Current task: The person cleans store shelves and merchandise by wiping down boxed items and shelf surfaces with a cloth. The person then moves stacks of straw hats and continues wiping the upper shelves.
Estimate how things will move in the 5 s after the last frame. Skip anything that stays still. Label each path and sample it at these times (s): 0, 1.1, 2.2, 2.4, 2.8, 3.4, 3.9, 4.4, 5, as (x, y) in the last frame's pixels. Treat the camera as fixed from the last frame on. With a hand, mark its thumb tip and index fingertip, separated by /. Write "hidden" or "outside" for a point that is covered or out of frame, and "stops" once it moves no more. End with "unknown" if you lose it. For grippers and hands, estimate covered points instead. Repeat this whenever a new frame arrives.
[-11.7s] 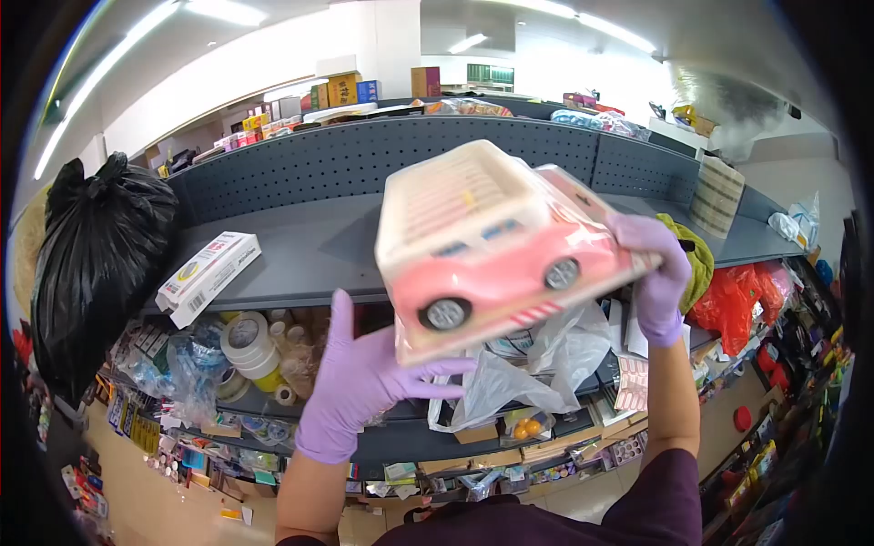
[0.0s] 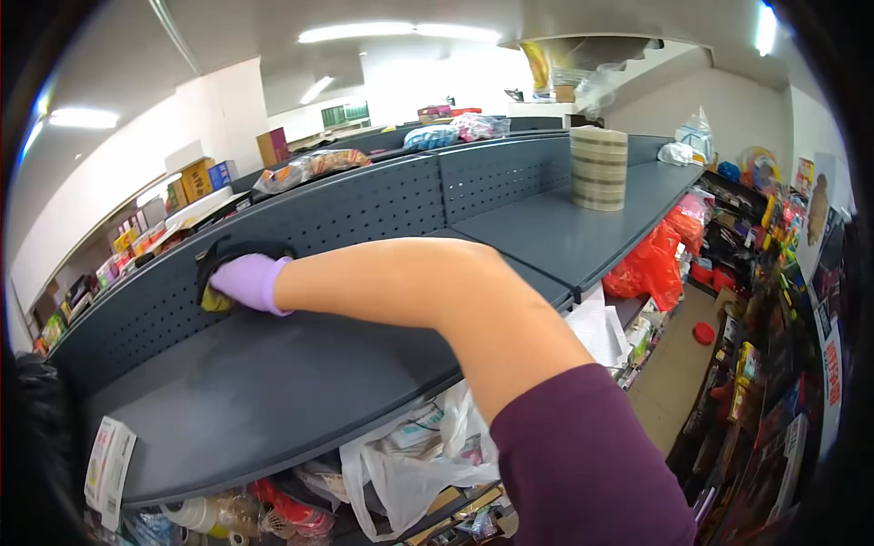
green and black cleaning cloth: (225, 270) (431, 191) (290, 441) (336, 460) outside outside outside outside hidden
right hand: (238, 286)/(231, 284) (414, 173)/(410, 154) (276, 430)/(261, 398) (328, 457)/(311, 430) outside outside outside outside unknown

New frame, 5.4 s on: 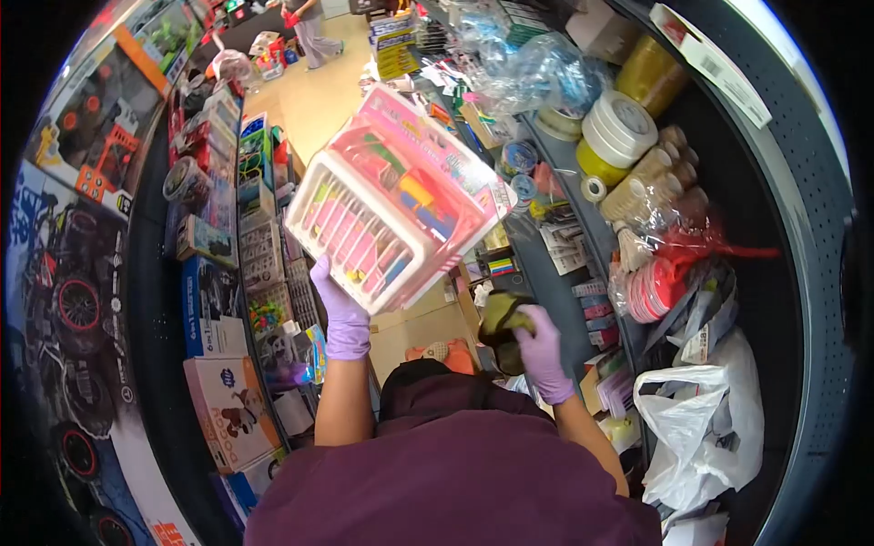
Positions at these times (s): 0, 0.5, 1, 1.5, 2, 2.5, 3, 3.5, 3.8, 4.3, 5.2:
pink car-shaped crayon set package: (393, 205) (407, 218) (410, 215) (482, 240) (405, 266) (396, 282) (399, 249) (426, 248) (452, 251) (442, 272) (373, 259)
green and black cleaning cloth: (504, 325) (497, 205) (455, 306) (433, 221) (530, 215) (401, 193) (492, 286) (495, 312) (504, 274) (519, 208) (513, 288)
left hand: (325, 257)/(340, 225) (374, 260)/(369, 222) (398, 270)/(365, 228) (440, 308)/(421, 254) (387, 319)/(356, 270) (381, 325)/(351, 275) (355, 291)/(341, 252) (397, 302)/(404, 273) (360, 295)/(363, 274) (409, 313)/(390, 273) (335, 302)/(338, 279)
right hand: (515, 325)/(518, 307) (506, 236)/(518, 191) (484, 313)/(474, 305) (435, 265)/(420, 237) (544, 216)/(541, 204) (425, 212)/(422, 192) (513, 250)/(487, 250) (510, 252)/(490, 241) (521, 241)/(508, 227) (514, 217)/(510, 211) (498, 243)/(498, 235)

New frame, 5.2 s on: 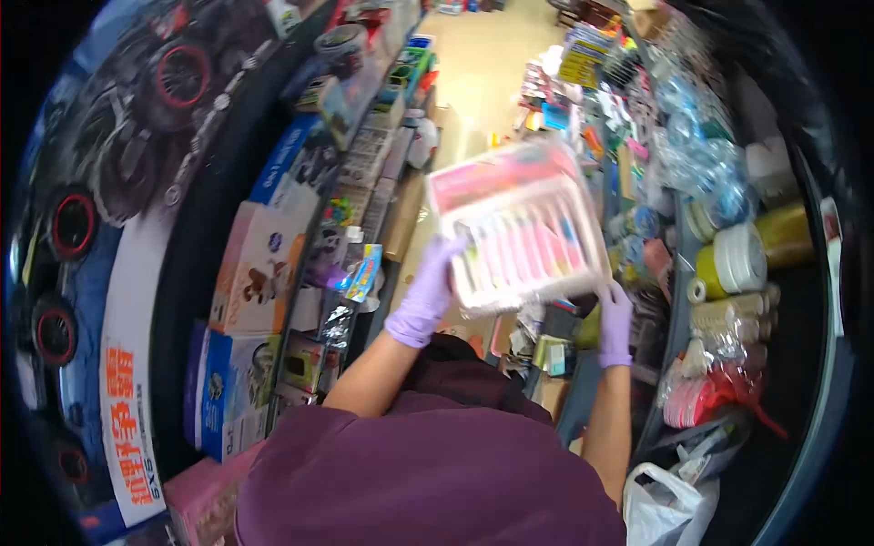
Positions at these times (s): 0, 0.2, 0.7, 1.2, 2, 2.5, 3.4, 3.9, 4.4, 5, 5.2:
pink car-shaped crayon set package: (519, 227) (517, 215) (539, 277) (557, 242) (560, 290) (552, 248) (565, 284) (587, 261) (556, 268) (567, 217) (591, 225)
green and black cleaning cloth: (591, 328) (620, 281) (608, 219) (533, 284) (653, 239) (613, 295) (615, 242) (571, 244) (643, 214) (613, 283) (617, 286)
left hand: (464, 241)/(469, 222) (458, 212)/(476, 204) (496, 256)/(521, 255) (494, 242)/(522, 247) (508, 288)/(518, 253) (505, 274)/(498, 217) (533, 307)/(523, 239) (534, 307)/(530, 238) (506, 265)/(507, 227) (523, 214)/(531, 201) (542, 224)/(549, 209)
right hand: (605, 283)/(606, 276) (625, 284)/(629, 275) (615, 255)/(621, 236) (520, 323)/(519, 307) (660, 247)/(664, 231) (622, 304)/(626, 291) (625, 261)/(626, 249) (555, 264)/(554, 248) (649, 244)/(654, 227) (614, 282)/(623, 275) (606, 277)/(611, 263)

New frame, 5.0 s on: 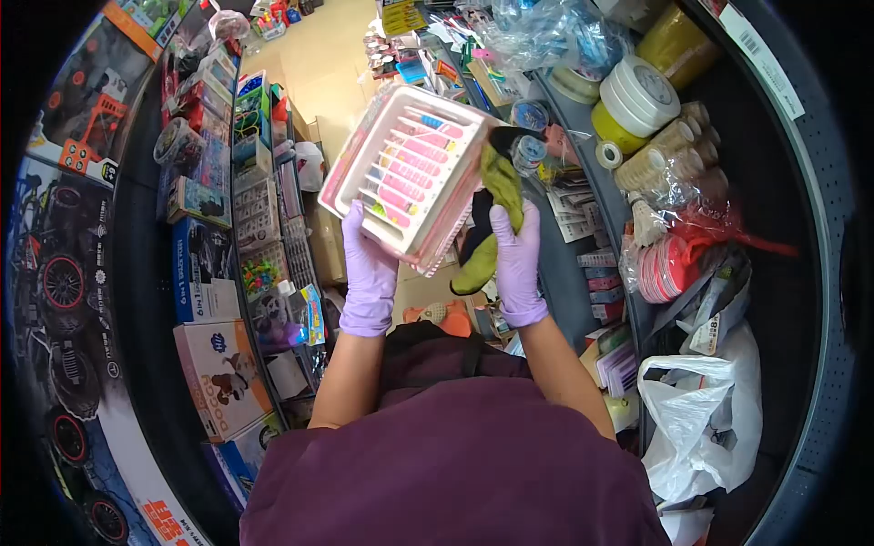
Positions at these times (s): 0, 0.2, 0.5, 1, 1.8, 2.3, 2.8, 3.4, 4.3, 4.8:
pink car-shaped crayon set package: (407, 175) (430, 169) (451, 159) (446, 191) (452, 155) (432, 183) (439, 201) (432, 233) (421, 216) (403, 186)
green and black cleaning cloth: (492, 207) (498, 208) (486, 270) (542, 144) (409, 261) (439, 237) (391, 254) (506, 140) (507, 176) (490, 194)
left hand: (354, 205)/(369, 182) (370, 206)/(384, 180) (340, 212)/(385, 186) (372, 227)/(391, 207) (389, 250)/(415, 231) (403, 256)/(400, 230) (394, 280)/(397, 250) (386, 287)/(383, 250) (357, 268)/(375, 231) (353, 200)/(384, 190)
right hand: (489, 208)/(501, 192) (474, 209)/(482, 188) (505, 215)/(494, 196) (526, 151)/(522, 139) (413, 313)/(387, 305) (478, 243)/(463, 218) (400, 264)/(382, 245) (498, 128)/(492, 116) (486, 136)/(489, 152) (473, 224)/(484, 219)

